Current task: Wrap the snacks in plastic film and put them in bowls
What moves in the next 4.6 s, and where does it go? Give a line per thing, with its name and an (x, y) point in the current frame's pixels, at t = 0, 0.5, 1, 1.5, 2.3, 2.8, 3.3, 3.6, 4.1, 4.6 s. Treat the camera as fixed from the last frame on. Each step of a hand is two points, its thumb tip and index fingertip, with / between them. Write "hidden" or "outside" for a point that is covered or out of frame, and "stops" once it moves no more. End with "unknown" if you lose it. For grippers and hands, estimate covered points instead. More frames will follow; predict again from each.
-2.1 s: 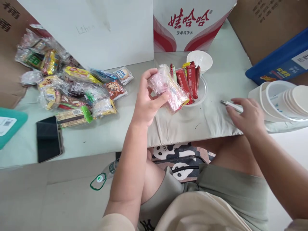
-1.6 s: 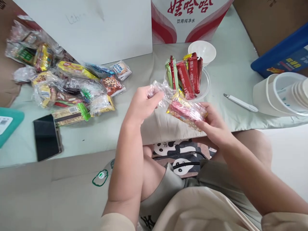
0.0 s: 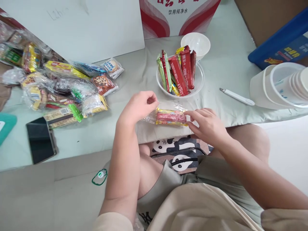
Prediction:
bunch of red and yellow snack bars: (171, 117) (173, 116) (174, 120) (169, 120) (178, 120) (218, 79) (181, 66) (184, 65) stops
clear plastic film: (167, 116) (172, 118) (175, 130) (174, 129) (166, 119) (170, 122) (167, 121) (167, 121) (160, 128) (195, 108)
left hand: (158, 104)/(157, 106) (159, 127)/(157, 129) (162, 129)/(167, 115) (158, 122)/(162, 110) (146, 104)/(151, 107) (141, 106)/(145, 108) (141, 108)/(143, 111) (144, 109)/(147, 110) (142, 113)/(141, 116) (168, 102)/(160, 95)
right hand: (189, 120)/(184, 116) (193, 124)/(189, 115) (192, 131)/(192, 132) (177, 126)/(168, 115) (180, 127)/(173, 112) (202, 93)/(206, 77) (172, 83)/(171, 59) (174, 84)/(179, 58) (186, 116)/(187, 108) (231, 82)/(233, 81)

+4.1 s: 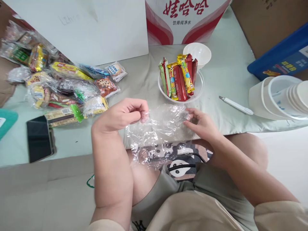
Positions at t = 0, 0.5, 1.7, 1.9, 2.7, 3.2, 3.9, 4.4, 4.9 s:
clear plastic film: (159, 133) (195, 116) (190, 114) (182, 115) (250, 82) (236, 84) (200, 114) (206, 108) (206, 113)
left hand: (142, 119)/(141, 121) (168, 109)/(161, 102) (162, 92)/(154, 82) (162, 98)/(157, 80) (223, 117)/(213, 103) (207, 110)/(204, 107) (195, 106)/(192, 99) (201, 106)/(200, 103) (197, 106)/(195, 108)
right hand: (185, 123)/(187, 114) (229, 93)/(231, 92) (228, 117)/(221, 124) (232, 116)/(223, 125) (227, 105)/(223, 109) (219, 106)/(215, 101) (214, 105)/(212, 92) (212, 111)/(206, 110) (224, 105)/(216, 116)

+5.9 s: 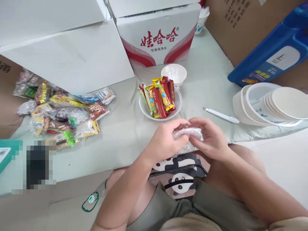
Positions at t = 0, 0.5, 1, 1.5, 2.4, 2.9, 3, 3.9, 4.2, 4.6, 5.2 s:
white utility knife: (221, 116) (221, 116) (221, 116) hidden hidden (216, 113) (215, 112) (202, 126) (206, 114) (209, 114) (213, 114)
clear plastic film: (188, 133) (174, 67) hidden hidden hidden hidden hidden hidden hidden hidden hidden
clear plastic film: hidden hidden hidden hidden (102, 121) (165, 138) (166, 137) (125, 112) (151, 124) (162, 133) (167, 141)
bunch of small white and brown snack packets: hidden hidden hidden hidden (102, 123) (164, 137) (165, 136) (124, 113) (150, 124) (160, 133) (152, 138)
left hand: (186, 135)/(192, 126) (143, 109)/(143, 107) (146, 114)/(146, 111) (120, 108)/(120, 108) (97, 120)/(92, 110) (163, 144)/(170, 126) (164, 141)/(169, 125) (113, 122)/(118, 108) (142, 127)/(144, 116) (149, 132)/(154, 123) (142, 132)/(152, 128)
right hand: (187, 134)/(189, 126) (177, 72)/(179, 63) unknown

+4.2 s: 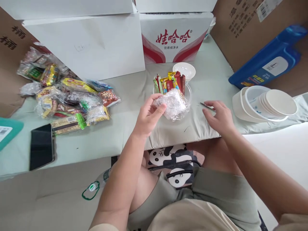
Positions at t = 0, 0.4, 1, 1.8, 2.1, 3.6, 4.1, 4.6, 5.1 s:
clear plastic film: (172, 104) (182, 112) (189, 116) (188, 88) (180, 97) hidden (200, 120) (200, 126) (193, 121)
bunch of small white and brown snack packets: (171, 104) (180, 112) (173, 116) (174, 107) (165, 105) hidden (191, 119) (194, 127) (187, 128)
left hand: (167, 105)/(164, 99) (174, 109)/(173, 105) (169, 107)/(171, 109) (180, 120)/(173, 96) (169, 116)/(169, 99) unknown
right hand: (203, 110)/(203, 105) (195, 119)/(195, 106) (223, 108)/(238, 106) (182, 115)/(183, 116) (190, 114)/(188, 119) (191, 139)/(196, 145) (211, 109)/(209, 113) (219, 114)/(217, 108) (193, 137)/(188, 121)

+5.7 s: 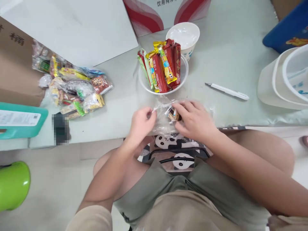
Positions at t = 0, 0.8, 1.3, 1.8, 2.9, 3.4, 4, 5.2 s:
clear plastic film: (176, 116) (163, 122) (140, 116) (136, 103) (125, 109) (129, 110) (141, 122) (191, 102)
bunch of small white and brown snack packets: (174, 114) (178, 119) (184, 106) (195, 50) hidden (176, 69) (179, 62) (179, 62)
left hand: (157, 111)/(155, 115) (139, 98)/(148, 112) (79, 86)/(97, 106) (82, 98)/(85, 110) (76, 101)/(78, 113) (83, 100)/(83, 113) (99, 92)/(101, 112) (152, 111)/(145, 99)
right hand: (177, 120)/(172, 106) (174, 115)/(167, 97) (184, 111)/(178, 95) (179, 64)/(186, 35) unknown

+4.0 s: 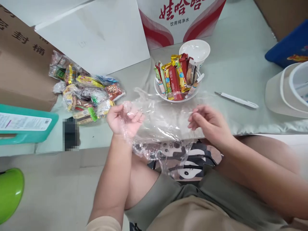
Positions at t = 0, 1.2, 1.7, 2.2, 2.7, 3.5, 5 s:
clear plastic film: (161, 127) (209, 109) (215, 114) (203, 125) (190, 118) (180, 110) (194, 110)
left hand: (123, 98)/(123, 117) (171, 116)/(161, 105) (167, 136)/(169, 123) (164, 109)/(163, 108) (158, 111)/(154, 108) (145, 108)/(143, 107) (153, 96)/(149, 105)
right hand: (189, 116)/(192, 116) (252, 87)/(259, 87) (273, 79)/(283, 79) (233, 97)/(233, 94) (229, 92)/(238, 93) (225, 104)/(224, 104) (237, 109)/(249, 99)

